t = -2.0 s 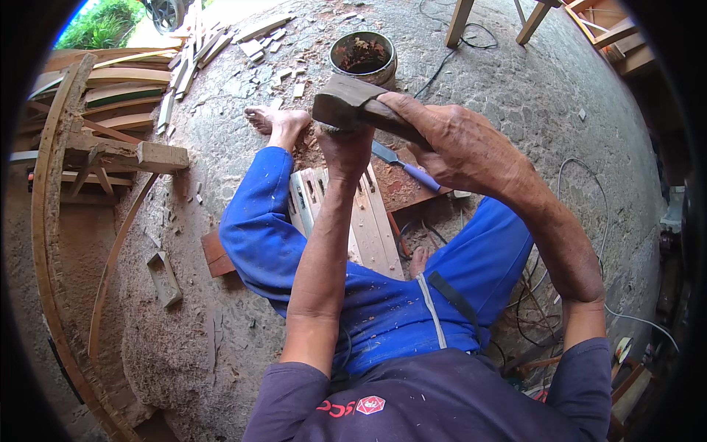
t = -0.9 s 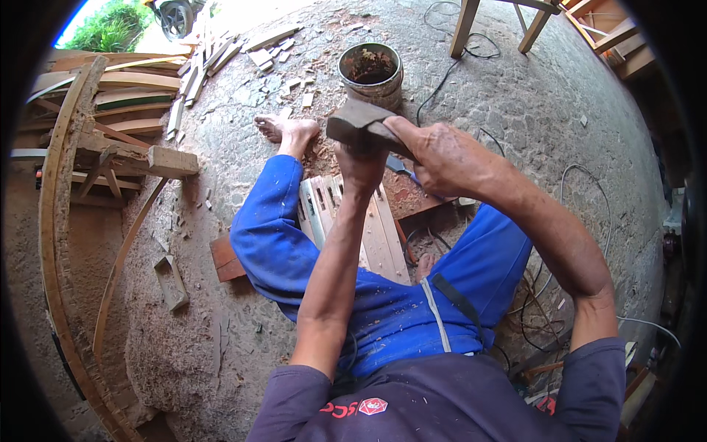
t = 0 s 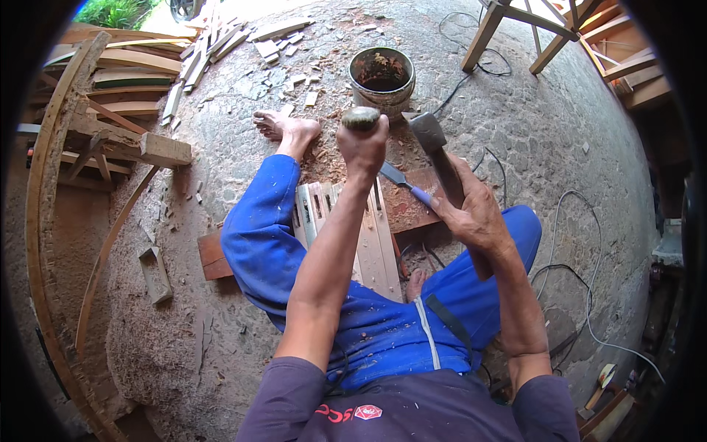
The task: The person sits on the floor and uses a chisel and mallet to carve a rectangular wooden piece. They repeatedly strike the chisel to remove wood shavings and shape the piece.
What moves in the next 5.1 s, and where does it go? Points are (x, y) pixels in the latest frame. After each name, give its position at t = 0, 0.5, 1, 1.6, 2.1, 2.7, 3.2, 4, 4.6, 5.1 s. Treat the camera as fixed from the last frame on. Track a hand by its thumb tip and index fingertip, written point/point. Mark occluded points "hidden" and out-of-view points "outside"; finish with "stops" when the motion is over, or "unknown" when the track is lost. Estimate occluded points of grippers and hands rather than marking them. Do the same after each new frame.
wooden-handled hatchet used as a mallet: (442, 168) (431, 213) (420, 219) (414, 217) (416, 220) (417, 219) (430, 211) (410, 131) (513, 73) (405, 59)
long chisel with a mushroomed wooden handle: (361, 124) (355, 145) (355, 139) (377, 144) (360, 146) (362, 144) (361, 148) (363, 159) (357, 149) (355, 133)
left hand: (382, 123)/(375, 125) (367, 112)/(366, 117) (365, 106)/(363, 114) (406, 134)/(396, 143) (395, 135)/(379, 137) (396, 131)/(383, 139) (397, 140)/(384, 143) (397, 148)/(384, 139) (389, 142)/(379, 138) (388, 129)/(380, 130)
right hand: (433, 204)/(434, 158) (420, 229)/(423, 210) (407, 233)/(411, 210) (402, 230)/(404, 210) (404, 230)/(405, 214) (404, 229)/(406, 215) (415, 218)/(420, 202) (433, 185)/(423, 117) (463, 109)/(471, 9) (447, 146)/(437, 62)

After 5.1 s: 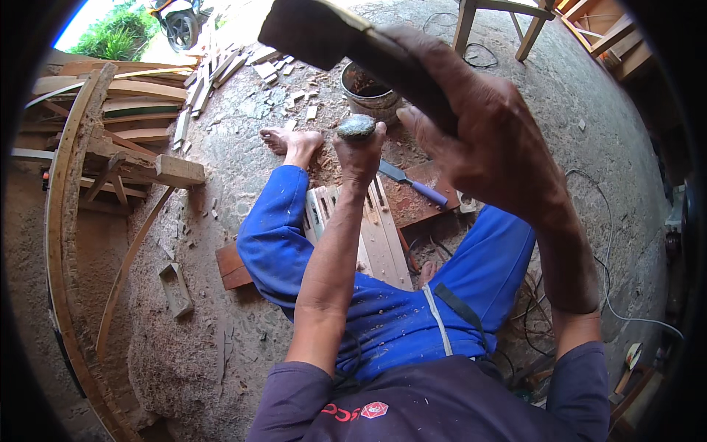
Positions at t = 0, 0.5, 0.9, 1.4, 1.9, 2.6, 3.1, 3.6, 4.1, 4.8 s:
wooden-handled hatchet used as a mallet: (370, 55) (398, 153) (383, 31) (519, 72) (377, 107) (436, 192) (441, 202) (432, 201) (440, 199) (440, 161)
long chisel with a mushroomed wooden handle: (357, 133) (362, 136) (366, 139) (358, 134) (358, 135) (367, 147) (360, 147) (368, 151) (354, 164) (359, 158)
left hand: (385, 127)/(379, 128) (392, 138)/(383, 126) (392, 132)/(384, 135) (386, 123)/(380, 126) (387, 132)/(377, 126) (372, 111)/(368, 116) (359, 118)/(359, 125) (392, 140)/(382, 141) (385, 146)/(369, 153) (389, 147)/(381, 155)
right hand: (419, 121)/(393, 52) (427, 178)/(404, 130) (421, 109)/(398, 59) outside (421, 142)/(394, 82) (426, 210)/(427, 180) (427, 217)/(430, 196) (420, 212)/(422, 191) (428, 211)/(428, 197) (432, 196)/(438, 141)

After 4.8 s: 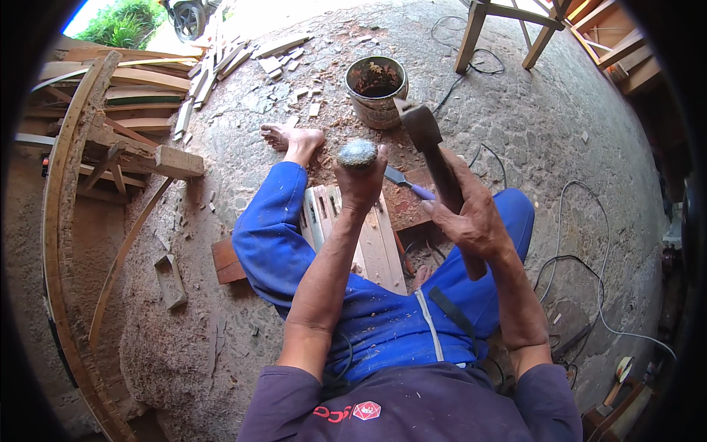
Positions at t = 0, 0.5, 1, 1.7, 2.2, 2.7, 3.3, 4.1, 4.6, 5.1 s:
wooden-handled hatchet used as a mallet: (439, 168) (418, 168) (411, 189) (420, 225) (419, 226) (418, 225) (418, 225) (429, 174) (391, 156) (370, 91)
long chisel with a mushroomed wooden handle: (358, 160) (376, 181) (376, 191) (354, 177) (349, 144) (359, 148) (360, 146) stops
left hand: (388, 151)/(380, 158) (401, 177)/(392, 169) (403, 186)/(397, 173) (401, 135)/(382, 146) (380, 128)/(364, 133) (390, 135)/(374, 138) (391, 133)/(378, 134) (385, 134)/(375, 137) (388, 141)/(381, 129) (383, 136)/(375, 134)
right hand: (429, 202)/(438, 147) (437, 202)/(438, 146) (437, 225)/(428, 182) (406, 238)/(410, 223) (406, 239)/(411, 225) (405, 237)/(410, 228) (406, 237)/(411, 227) (428, 204)/(431, 156) (423, 184)/(402, 139) (418, 149)/(394, 107)

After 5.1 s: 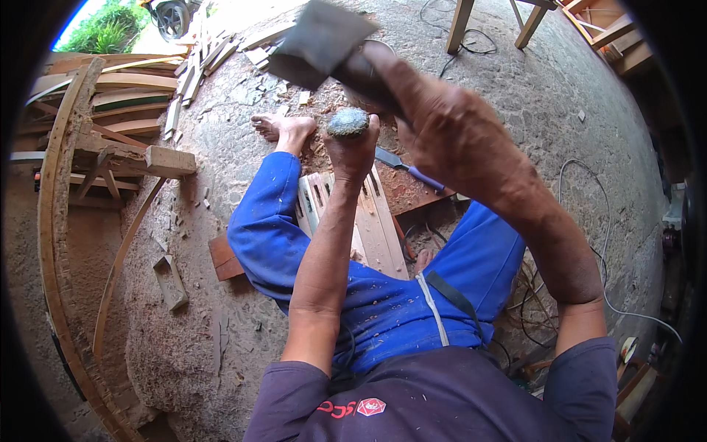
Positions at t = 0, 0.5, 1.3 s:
wooden-handled hatchet used as a mallet: (359, 72) (476, 6) (375, 13)
right hand: (413, 129)/(386, 87) (417, 17)/outside (413, 99)/(398, 58)

